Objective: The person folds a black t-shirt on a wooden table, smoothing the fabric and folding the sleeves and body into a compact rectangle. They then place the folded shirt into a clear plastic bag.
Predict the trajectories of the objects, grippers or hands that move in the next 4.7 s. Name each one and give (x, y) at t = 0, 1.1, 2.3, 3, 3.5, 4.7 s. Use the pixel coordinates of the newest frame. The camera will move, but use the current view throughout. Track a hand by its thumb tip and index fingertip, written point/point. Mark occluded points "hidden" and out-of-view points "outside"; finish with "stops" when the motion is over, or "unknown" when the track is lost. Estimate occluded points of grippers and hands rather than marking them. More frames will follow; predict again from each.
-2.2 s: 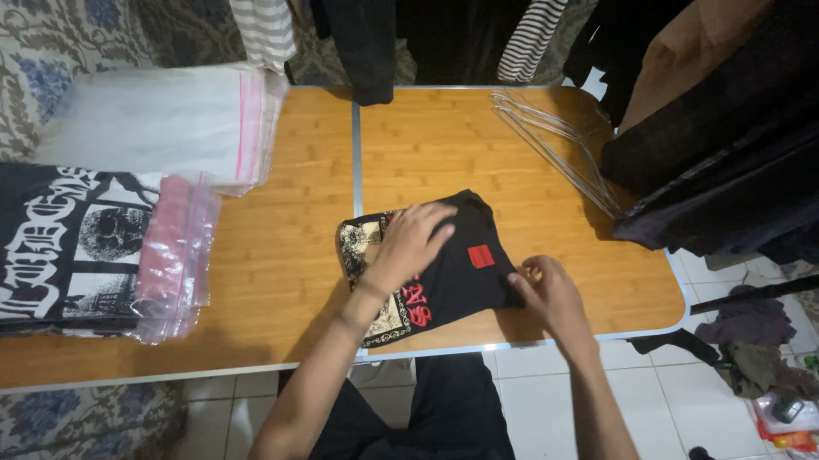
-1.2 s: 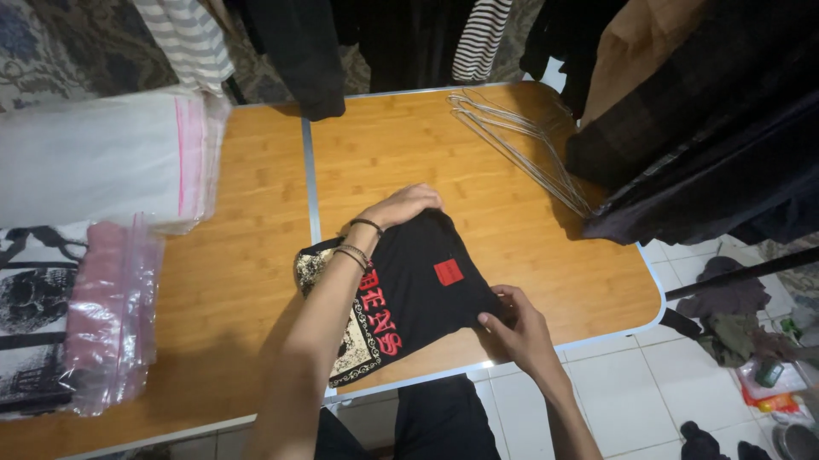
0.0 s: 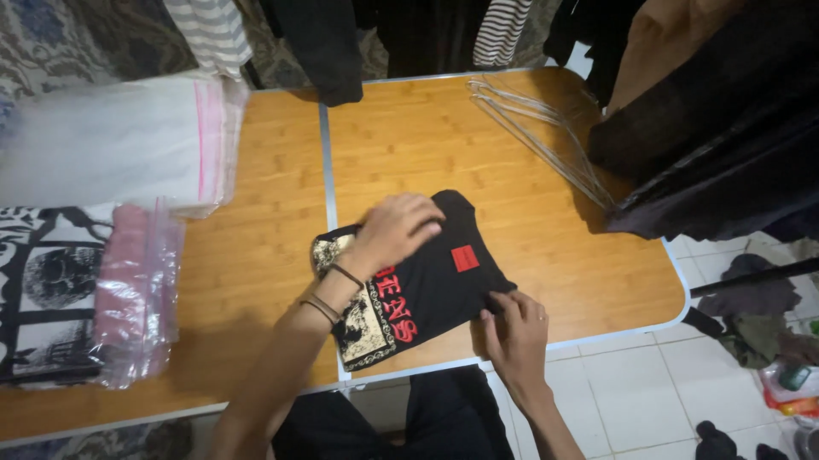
left hand: (438, 230)/(437, 222) (402, 282)/(385, 243) (417, 328)/(417, 323) (326, 239)/(325, 242) (323, 250)/(321, 250) (315, 227)/(310, 232)
right hand: (486, 313)/(494, 295) (455, 233)/(446, 209) (433, 249)/(427, 242) (429, 240)/(433, 233) (433, 246)/(434, 244) (430, 250)/(433, 248)

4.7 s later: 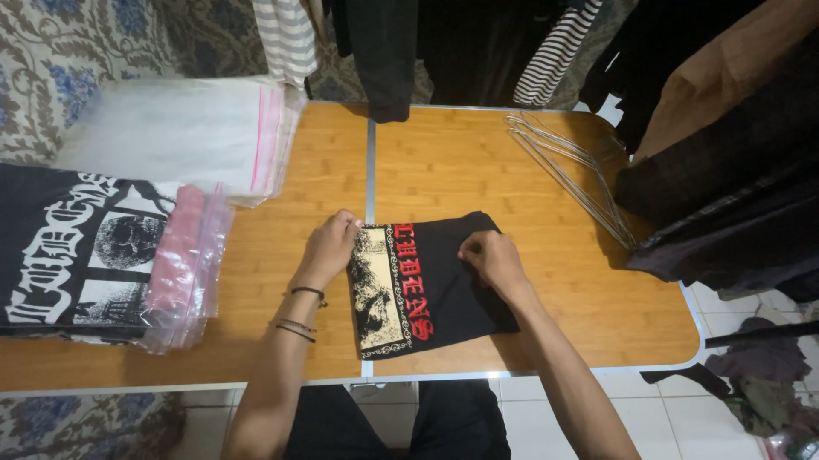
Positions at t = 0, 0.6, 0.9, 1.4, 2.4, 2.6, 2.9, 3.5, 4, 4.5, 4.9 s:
left hand: (359, 220)/(353, 225) (373, 228)/(367, 232) (367, 222)/(367, 227) (366, 222)/(364, 230) (412, 264)/(407, 231) (446, 265)/(448, 242) (457, 256)/(459, 250) (475, 230)/(466, 218) (467, 208)/(465, 206) (437, 222)/(422, 217) (385, 239)/(364, 243)
right hand: (462, 253)/(465, 252) (434, 223)/(438, 218) (434, 213)/(440, 213) (431, 216)/(440, 218) (456, 341)/(474, 305) (478, 343)/(486, 321) (473, 339)/(485, 319) (474, 340)/(486, 320) (477, 341)/(488, 321) (463, 333)/(478, 327) (458, 280)/(483, 273)

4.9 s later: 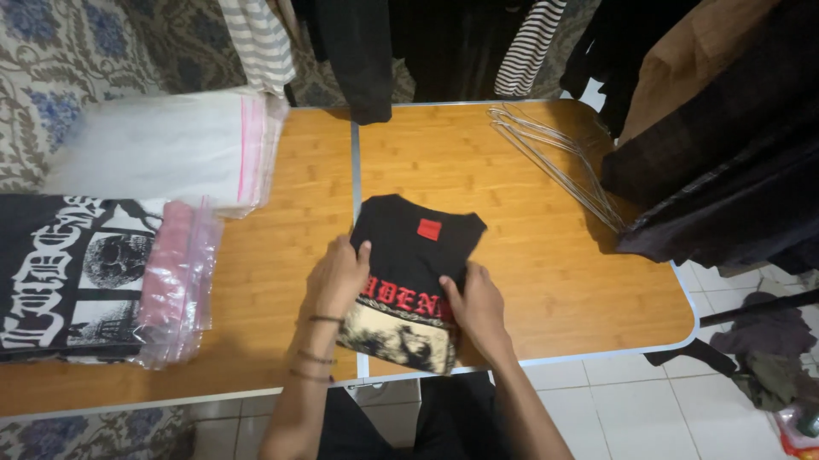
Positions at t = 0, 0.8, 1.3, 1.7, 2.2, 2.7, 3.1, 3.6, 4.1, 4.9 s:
black t-shirt with red lettering: (411, 281) (398, 283) (396, 276) (390, 274) (387, 271) (389, 276) (381, 281) (362, 293) (375, 304) (375, 304)
clear plastic bag: hidden hidden hidden hidden hidden hidden hidden hidden (179, 166) (200, 174)
left hand: (367, 243)/(348, 248) (368, 231)/(360, 207) (363, 220)/(358, 213) (359, 208)/(355, 212) (358, 234)/(362, 233) (355, 225)/(353, 215) (335, 225)/(337, 219) (286, 251)/(282, 242) (272, 227)/(251, 195) (281, 239)/(270, 222)
right hand: (444, 278)/(468, 269) (439, 237)/(454, 217) (441, 221)/(454, 220) (430, 229)/(437, 227) (438, 234)/(443, 225) (449, 232)/(458, 225) (450, 228)/(462, 217) (391, 249)/(397, 234) (288, 229)/(286, 209) (292, 230)/(289, 210)

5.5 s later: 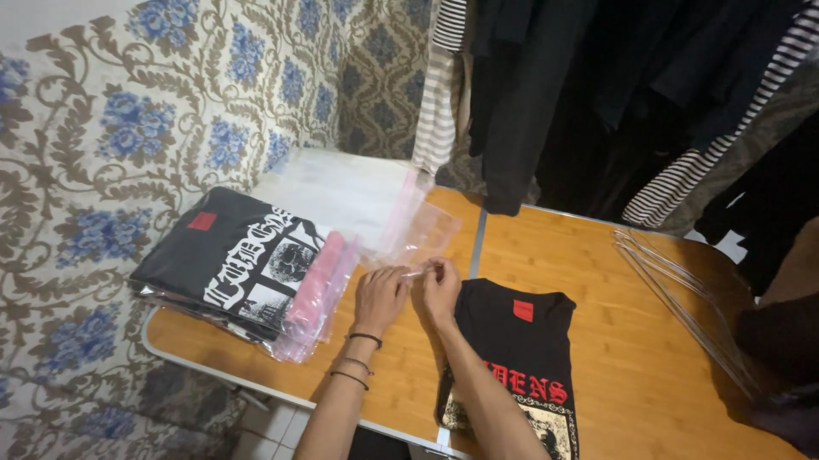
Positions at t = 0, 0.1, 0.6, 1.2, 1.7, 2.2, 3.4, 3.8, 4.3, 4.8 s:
clear plastic bag: (369, 215) (372, 216) (388, 216) (419, 244) (422, 245) (425, 247) (425, 258) (424, 259) (416, 264) (413, 263)
left hand: (405, 281)/(404, 270) (408, 275)/(406, 267) (429, 268)/(428, 258) (482, 333)/(479, 287) (470, 306)/(473, 293) (470, 303)/(473, 297) (480, 314)/(483, 306) (477, 314)/(486, 305) (481, 316)/(476, 316) (489, 319)/(476, 313)
right hand: (431, 267)/(431, 261) (432, 267)/(433, 261) (454, 268)/(455, 262) (487, 287)/(489, 271) (494, 288)/(485, 272) (493, 293)/(482, 280) (495, 302)/(485, 292) (493, 304)/(485, 296) (493, 305)/(482, 299) (485, 312)/(480, 302)

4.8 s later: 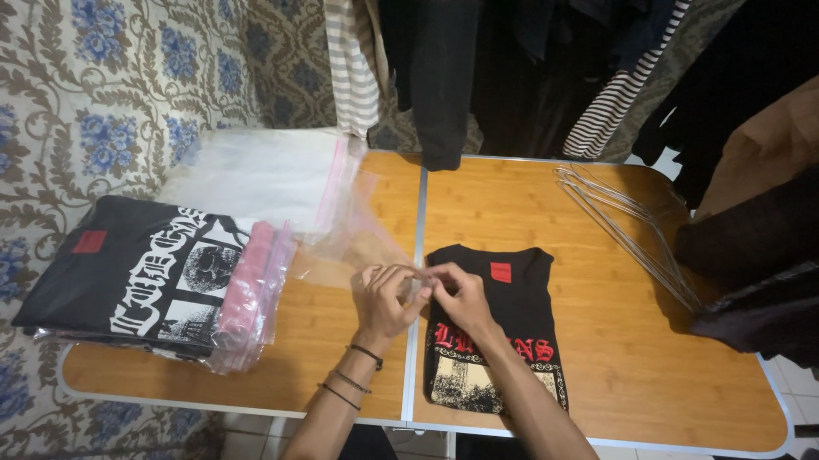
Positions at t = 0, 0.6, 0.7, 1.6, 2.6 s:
left hand: (432, 288)/(421, 282) (421, 274)/(421, 278) (419, 275)/(420, 281) (401, 277)/(398, 290) (402, 293)/(399, 302)

